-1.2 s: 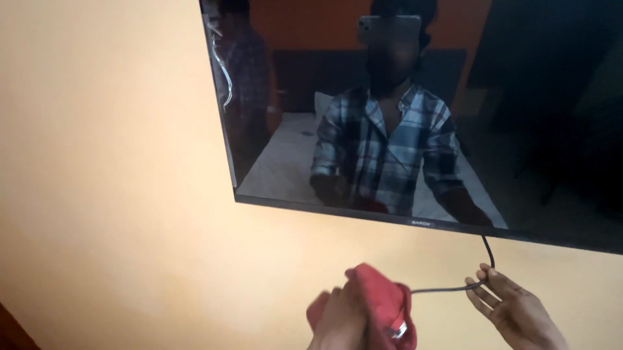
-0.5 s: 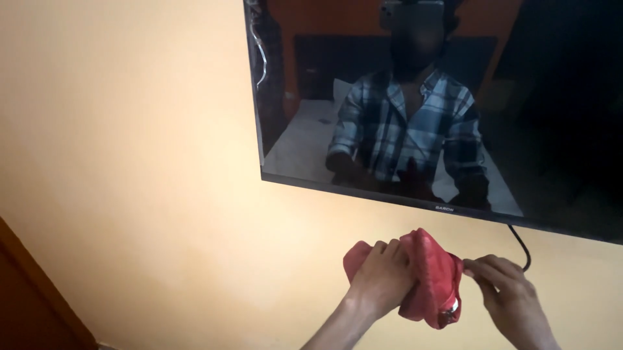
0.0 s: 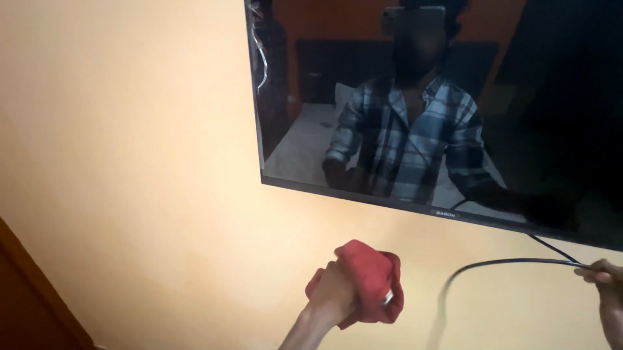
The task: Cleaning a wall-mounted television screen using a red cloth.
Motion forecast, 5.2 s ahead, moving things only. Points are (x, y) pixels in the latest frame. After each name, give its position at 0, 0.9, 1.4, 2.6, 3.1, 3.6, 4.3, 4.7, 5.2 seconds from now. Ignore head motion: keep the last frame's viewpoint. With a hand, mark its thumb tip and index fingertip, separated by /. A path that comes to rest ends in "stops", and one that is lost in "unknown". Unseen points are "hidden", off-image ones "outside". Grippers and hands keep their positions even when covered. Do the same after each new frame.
red cloth: (367, 279) (451, 276) (425, 289) (403, 282) (408, 294) (387, 291) (397, 299) (395, 304) (376, 300)
black power cable: (506, 261) (493, 249) (480, 265) (474, 275) (551, 303) (498, 279) (539, 298) (524, 295) (466, 290)
left hand: (372, 289)/(373, 278) (459, 279)/(450, 254) (416, 285)/(411, 287) (390, 287)/(390, 271) (399, 294)/(394, 277) (378, 290)/(375, 276) (371, 298)/(378, 275) (383, 295)/(384, 282) (366, 292)/(361, 278)
right hand: (596, 271)/(580, 284) (486, 264)/(478, 259) (506, 266)/(499, 262) (453, 279)/(456, 265) (471, 285)/(462, 274) (535, 283)/(528, 276) (448, 300)/(451, 302) (439, 304)/(438, 300) (480, 292)/(483, 296)

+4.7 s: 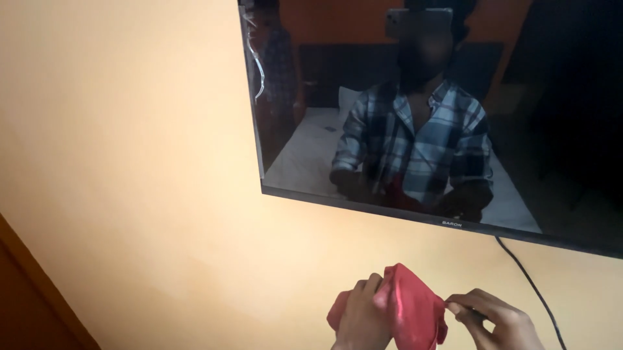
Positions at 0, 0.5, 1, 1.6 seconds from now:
red cloth: (406, 308) (386, 303) (371, 303) (359, 300)
black power cable: (541, 299) (479, 294) (488, 298) (473, 300)
left hand: (393, 298)/(394, 285) (376, 296)/(370, 282) (355, 303)/(353, 276) (362, 294)/(355, 281)
right hand: (451, 308)/(451, 304) (494, 296)/(497, 301) (525, 295)/(532, 299) (483, 336)/(487, 329)

